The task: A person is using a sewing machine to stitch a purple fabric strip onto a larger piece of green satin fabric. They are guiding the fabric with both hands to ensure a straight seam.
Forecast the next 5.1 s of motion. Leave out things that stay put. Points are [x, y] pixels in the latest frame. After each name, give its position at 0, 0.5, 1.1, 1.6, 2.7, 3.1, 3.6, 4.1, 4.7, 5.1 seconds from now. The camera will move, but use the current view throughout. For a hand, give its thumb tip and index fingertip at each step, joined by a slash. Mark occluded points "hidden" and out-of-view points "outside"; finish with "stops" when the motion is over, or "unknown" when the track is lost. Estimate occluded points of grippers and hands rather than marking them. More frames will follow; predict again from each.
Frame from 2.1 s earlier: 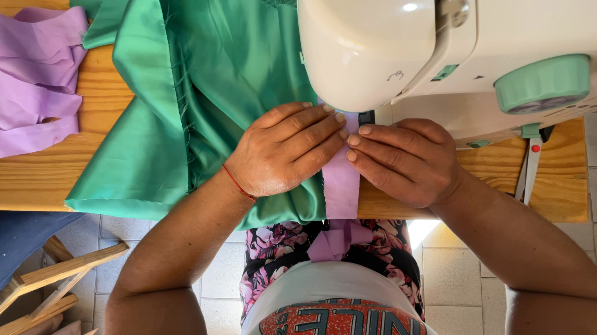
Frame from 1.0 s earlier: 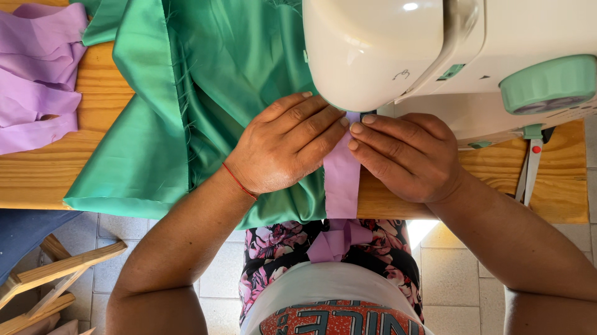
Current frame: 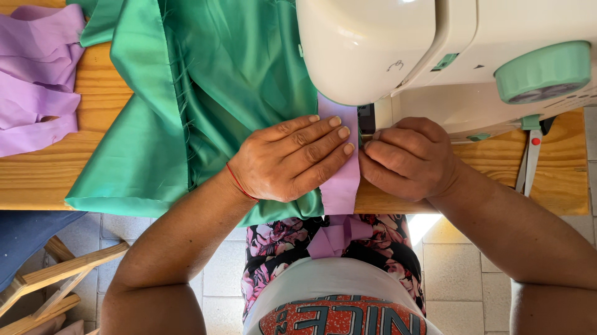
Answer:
left hand: [331, 157]/[352, 147] [336, 164]/[348, 157] [330, 134]/[344, 126] [328, 128]/[343, 121] [326, 120]/[340, 111] [333, 147]/[345, 139] [336, 155]/[353, 146] [337, 151]/[348, 143] [330, 130]/[343, 125] [329, 126]/[344, 121]
right hand: [370, 141]/[361, 156] [363, 146]/[358, 157] [364, 146]/[358, 156] [363, 145]/[358, 153] [362, 136]/[358, 145] [362, 131]/[359, 149] [370, 138]/[361, 154] [362, 150]/[359, 157] stops

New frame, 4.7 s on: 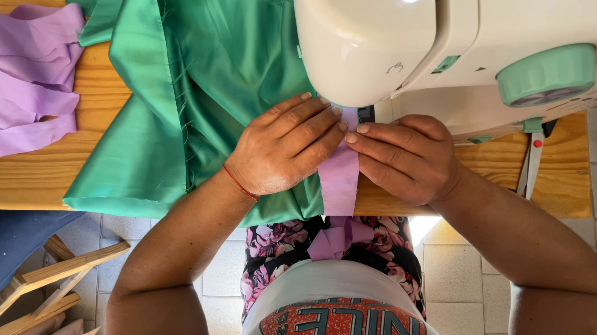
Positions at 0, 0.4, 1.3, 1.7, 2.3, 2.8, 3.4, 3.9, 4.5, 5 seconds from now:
left hand: [330, 133]/[343, 127] [329, 129]/[343, 124] [327, 125]/[342, 115] [332, 150]/[346, 151] [341, 150]/[344, 146] [344, 156]/[359, 143] [345, 156]/[359, 143] [343, 152]/[358, 139] [339, 145]/[356, 132] [334, 140]/[356, 126]
right hand: [363, 151]/[359, 160] [364, 149]/[360, 156] [361, 140]/[359, 149] [371, 142]/[359, 155] [354, 166]/[352, 168] [361, 184]/[339, 174] [359, 181]/[344, 172] [359, 177]/[344, 170] [364, 168]/[347, 164] [368, 147]/[357, 159]

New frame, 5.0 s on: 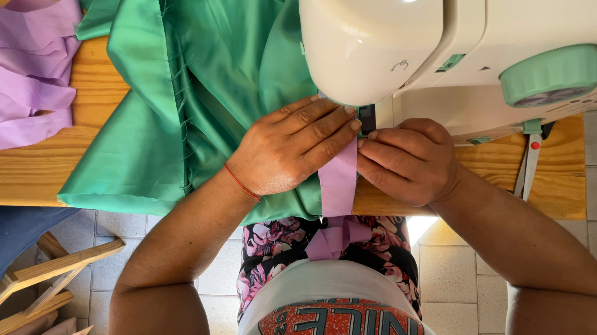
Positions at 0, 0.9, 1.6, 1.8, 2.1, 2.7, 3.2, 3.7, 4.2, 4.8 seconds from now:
left hand: [335, 137]/[357, 124] [333, 149]/[351, 141] [336, 150]/[352, 143] [337, 148]/[352, 140] [335, 147]/[353, 136] [336, 141]/[354, 129] [337, 141]/[355, 131] [341, 153]/[356, 146] [338, 155]/[354, 146] [341, 151]/[356, 143]
right hand: [369, 146]/[357, 157] [366, 174]/[354, 175] [365, 171]/[355, 171] [365, 169]/[356, 170] [364, 165]/[358, 168] [367, 155]/[357, 161] [366, 153]/[361, 164] [366, 195]/[362, 193] [365, 197]/[358, 187] [362, 199]/[359, 187]

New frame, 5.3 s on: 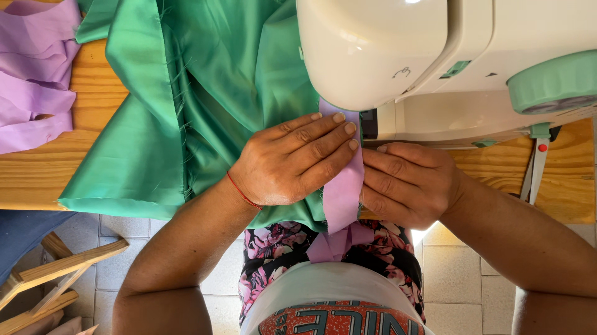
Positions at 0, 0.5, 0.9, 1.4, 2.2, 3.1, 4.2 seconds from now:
left hand: [338, 154]/[356, 143] [342, 153]/[358, 147] [339, 163]/[358, 155] [339, 164]/[357, 155] [338, 158]/[357, 149] [339, 150]/[357, 141] [341, 165]/[358, 157]
right hand: [367, 191]/[361, 187] [360, 188]/[364, 190] [367, 205]/[366, 202] [366, 203]/[363, 200] [360, 205]/[361, 192] [356, 193]/[357, 190] [362, 204]/[363, 202]

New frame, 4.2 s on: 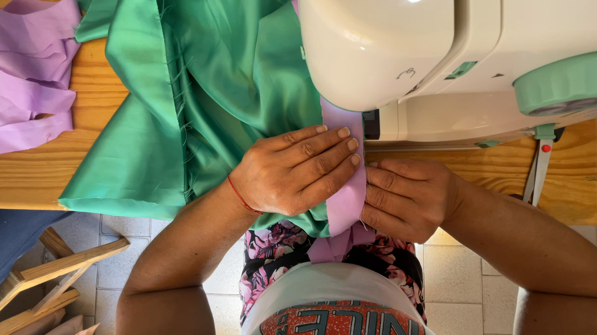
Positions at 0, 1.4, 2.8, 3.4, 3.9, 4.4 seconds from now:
green satin fabric: [214, 106] [212, 108] [253, 128] [233, 113] stops
long purple fabric strip: [348, 192] [343, 189] [337, 190] [334, 191] [337, 197] [341, 195]
left hand: [342, 167]/[360, 159] [338, 155]/[358, 145] [215, 50]/[230, 34] [341, 154]/[359, 141] [342, 164]/[362, 147] [341, 163]/[364, 146]
right hand: [363, 206]/[365, 204] [356, 193]/[360, 188] [346, 211]/[344, 206] [353, 212]/[342, 205] [345, 209]/[347, 207] [354, 196]/[355, 189]

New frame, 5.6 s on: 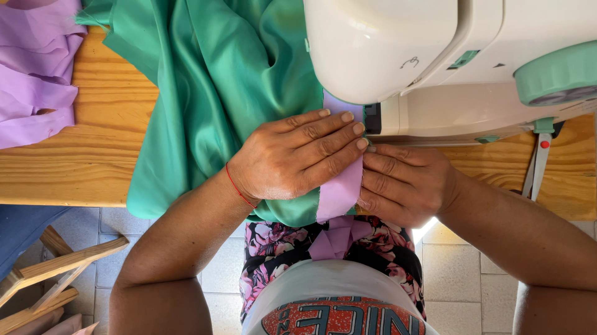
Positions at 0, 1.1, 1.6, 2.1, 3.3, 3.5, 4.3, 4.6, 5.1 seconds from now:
long purple fabric strip: [342, 185] [344, 188] [343, 190] [341, 190] [345, 198] [345, 198] [347, 193] [345, 191] [345, 188]
left hand: [339, 157]/[364, 142] [341, 157]/[361, 146] [343, 162]/[362, 150] [340, 161]/[361, 148] [347, 167]/[364, 159] [345, 169]/[362, 158] [345, 164]/[363, 154] [343, 162]/[363, 151] [342, 158]/[364, 146]
right hand: [359, 199]/[359, 189] [368, 199]/[361, 197] [371, 199]/[361, 194] [367, 193]/[357, 190] [370, 202]/[363, 199] [371, 207]/[361, 197] [366, 201]/[365, 194] [365, 201]/[366, 190] [366, 189]/[363, 185]

